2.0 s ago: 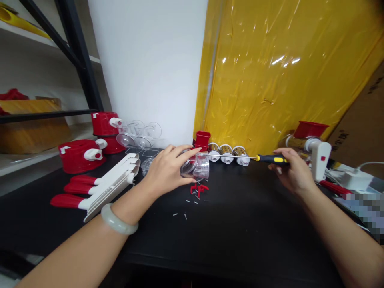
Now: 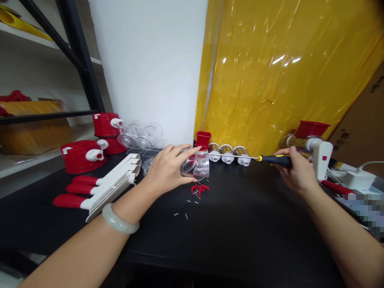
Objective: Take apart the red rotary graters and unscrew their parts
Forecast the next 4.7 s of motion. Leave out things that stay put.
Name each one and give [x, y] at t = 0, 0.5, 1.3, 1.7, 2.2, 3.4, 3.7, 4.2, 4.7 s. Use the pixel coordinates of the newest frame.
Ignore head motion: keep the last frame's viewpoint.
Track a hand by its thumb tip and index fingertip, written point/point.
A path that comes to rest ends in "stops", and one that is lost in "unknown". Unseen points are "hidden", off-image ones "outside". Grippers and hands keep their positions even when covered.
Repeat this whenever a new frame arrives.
black and yellow screwdriver: [264, 159] [263, 158] [263, 158] [264, 158] [263, 157] [265, 163] [255, 168] [255, 169] hidden
clear plastic grater housing: [195, 164] [195, 164] [195, 164] [195, 163] [195, 163] [182, 146] [185, 152] [186, 155] [186, 152]
left hand: [196, 177]/[199, 148] [196, 177]/[199, 148] [196, 177]/[199, 148] [195, 177]/[198, 148] [196, 177]/[199, 148] [188, 154]/[165, 139] [190, 157]/[169, 146] [191, 161]/[172, 148] [203, 174]/[202, 166]
right hand: [290, 147]/[278, 152] [283, 151]/[280, 152] [283, 148]/[279, 153] [281, 149]/[277, 154] [279, 150]/[278, 153] [286, 155]/[286, 155] [274, 157]/[273, 159] [271, 156]/[272, 158] unknown

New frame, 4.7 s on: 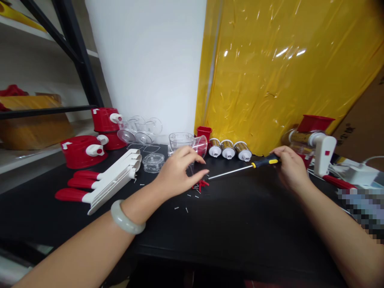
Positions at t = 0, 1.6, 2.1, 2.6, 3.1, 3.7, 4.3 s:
black and yellow screwdriver: hidden [270, 155] [267, 153] [261, 156] [257, 157] stops
clear plastic grater housing: [186, 146] [187, 150] [191, 153] [193, 156] [193, 159] stops
left hand: [203, 169]/[202, 160] [190, 161]/[175, 135] [190, 164]/[196, 138] [189, 167]/[206, 146] [187, 168]/[207, 150] [188, 169]/[206, 149] [192, 171]/[201, 149]

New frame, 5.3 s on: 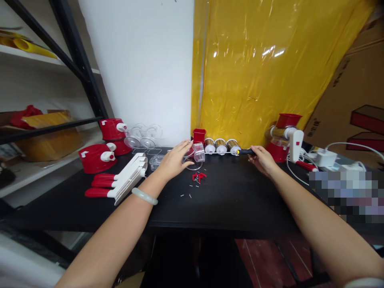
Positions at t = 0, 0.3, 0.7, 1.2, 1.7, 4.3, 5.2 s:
right hand: [250, 147]/[252, 150] [249, 151]/[248, 151] [244, 157]/[244, 149] [243, 156]/[241, 148] [243, 155]/[243, 142] unknown

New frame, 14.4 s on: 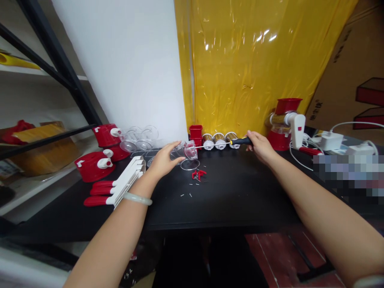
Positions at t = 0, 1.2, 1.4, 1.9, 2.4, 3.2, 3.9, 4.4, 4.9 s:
left hand: [184, 158]/[182, 143] [197, 153]/[188, 147] stops
right hand: [247, 132]/[246, 138] [248, 135]/[249, 134] [247, 131]/[247, 138] [245, 135]/[245, 137] [247, 137]/[248, 135] [247, 135]/[247, 135] [253, 127]/[247, 138] [249, 130]/[248, 138] [247, 132]/[249, 136]

